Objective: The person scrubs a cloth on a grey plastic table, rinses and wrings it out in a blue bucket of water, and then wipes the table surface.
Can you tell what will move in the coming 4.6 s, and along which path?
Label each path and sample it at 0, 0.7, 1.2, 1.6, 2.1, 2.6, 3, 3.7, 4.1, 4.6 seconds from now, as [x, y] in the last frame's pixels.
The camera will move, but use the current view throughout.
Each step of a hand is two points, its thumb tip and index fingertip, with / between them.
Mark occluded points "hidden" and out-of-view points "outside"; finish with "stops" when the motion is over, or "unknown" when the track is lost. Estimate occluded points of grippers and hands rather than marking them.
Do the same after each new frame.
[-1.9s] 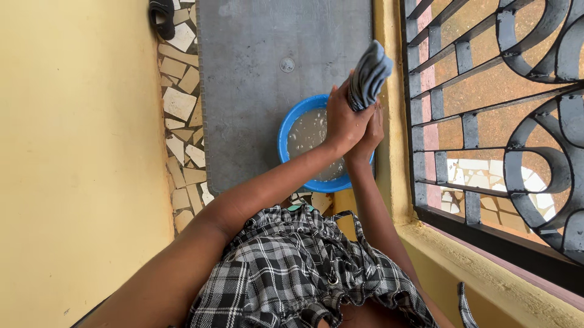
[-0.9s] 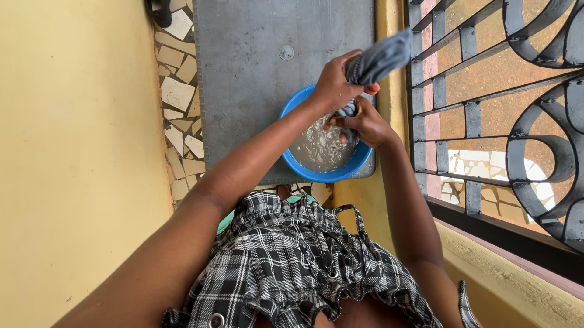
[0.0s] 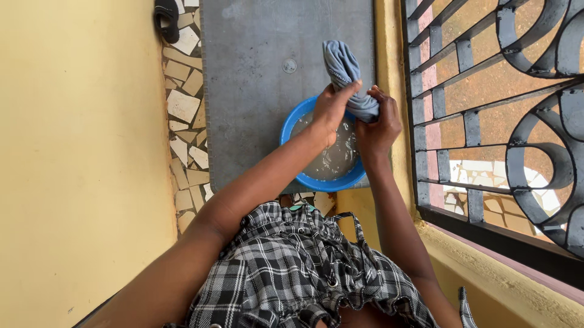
blue-grey cloth: [349, 80] [354, 71] [385, 74] [359, 99] [353, 129] [365, 118] [359, 101] [369, 96] [364, 100] [364, 98]
left hand: [357, 84]/[355, 86] [378, 62]/[362, 78] [412, 83]/[391, 86] [346, 62]/[383, 92] [343, 159]/[372, 150] [365, 140]/[354, 143] [339, 110]/[366, 104] [351, 94]/[356, 87] [350, 95]/[352, 91] [348, 92]/[351, 89]
right hand: [360, 107]/[370, 92] [343, 130]/[345, 118] [350, 136]/[348, 123] [343, 122]/[351, 108] [365, 92]/[381, 84] [372, 103]/[380, 96] [354, 111]/[359, 108] [352, 117]/[351, 113] stops

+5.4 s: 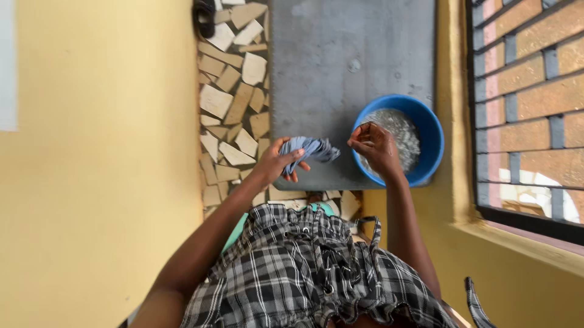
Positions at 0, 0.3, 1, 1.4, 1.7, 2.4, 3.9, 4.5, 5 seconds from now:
blue-grey cloth: [307, 150] [229, 142] [127, 117] [88, 17] outside outside outside outside outside
left hand: [302, 152]/[295, 140] [227, 174]/[222, 130] [111, 145]/[115, 128] [37, 74]/[45, 63] outside outside outside outside outside
right hand: [347, 143]/[352, 136] [246, 124]/[251, 113] [149, 101]/[148, 90] [99, 19]/outside outside outside outside outside outside

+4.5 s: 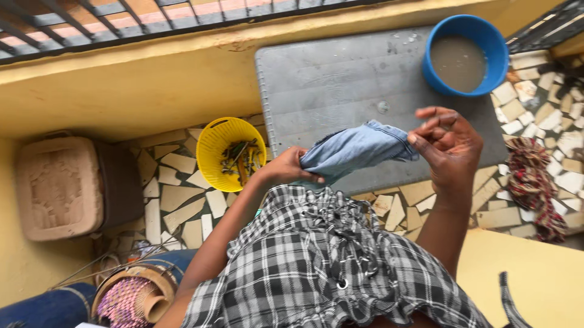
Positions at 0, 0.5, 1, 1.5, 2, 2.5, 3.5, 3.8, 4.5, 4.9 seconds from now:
blue-grey cloth: [358, 149] [334, 127] [381, 123] [416, 99] [387, 131] [350, 129] [304, 80] [311, 89] [310, 82] [313, 83]
left hand: [321, 181]/[325, 163] [330, 143]/[331, 126] [355, 110]/[352, 93] [378, 131]/[378, 127] [280, 125]/[270, 117] [268, 134]/[275, 145] stops
right hand: [411, 137]/[429, 124] [341, 173]/[333, 157] [404, 115]/[394, 110] [442, 89]/[444, 65] [394, 151]/[413, 143] [336, 136]/[364, 122] [294, 78]/[298, 59] [319, 85]/[309, 65] [279, 59]/[280, 52] [288, 51]/[289, 46]

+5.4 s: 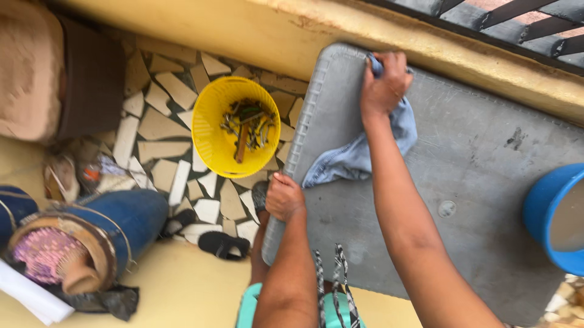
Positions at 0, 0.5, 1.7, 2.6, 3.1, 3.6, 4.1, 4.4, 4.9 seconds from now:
blue-grey cloth: [376, 139] [371, 154] [386, 159] [387, 149] [391, 158] [389, 153] [373, 157] [367, 157] [365, 165]
right hand: [365, 62]/[372, 56] [379, 74]/[385, 70] [418, 82]/[420, 83] [377, 72]/[377, 66] [406, 78]/[411, 75] [369, 73]/[376, 67] [334, 84]/[340, 86] [329, 95]/[332, 90] [317, 109]/[327, 111]

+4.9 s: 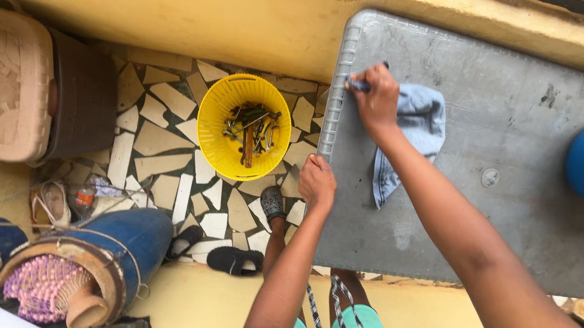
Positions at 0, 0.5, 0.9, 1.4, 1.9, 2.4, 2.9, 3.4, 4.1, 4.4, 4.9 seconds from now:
blue-grey cloth: [411, 132] [408, 123] [408, 115] [408, 117] [408, 114] [400, 128] [401, 145] [399, 157] [395, 174] [395, 173] [397, 167]
left hand: [316, 154]/[321, 164] [318, 155]/[321, 165] [318, 154]/[322, 163] [319, 152]/[323, 163] [320, 150]/[325, 160] [320, 148]/[326, 159] [322, 146]/[327, 155] [311, 200]/[308, 199] [296, 205]/[300, 208] stops
right hand: [350, 77]/[362, 77] [362, 52]/[372, 49] [353, 43]/[365, 43] [361, 39]/[372, 38] [359, 52]/[370, 51] [355, 42]/[369, 39] [355, 81]/[361, 78] unknown

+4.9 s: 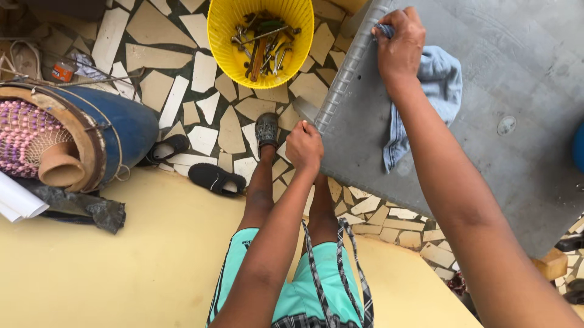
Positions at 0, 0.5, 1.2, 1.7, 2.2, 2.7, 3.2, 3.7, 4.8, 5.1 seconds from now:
blue-grey cloth: [427, 96] [429, 106] [429, 106] [427, 112] [416, 121] [391, 156] [400, 156] [398, 160] [400, 160] [422, 144]
right hand: [375, 36]/[385, 31] [367, 65]/[374, 62] [370, 54]/[382, 52] [365, 51]/[380, 52] [350, 91]/[355, 88] [320, 148]/[327, 147] [328, 122]/[339, 129] [331, 127]/[342, 133] [323, 144]/[330, 143] [370, 68]/[382, 76]

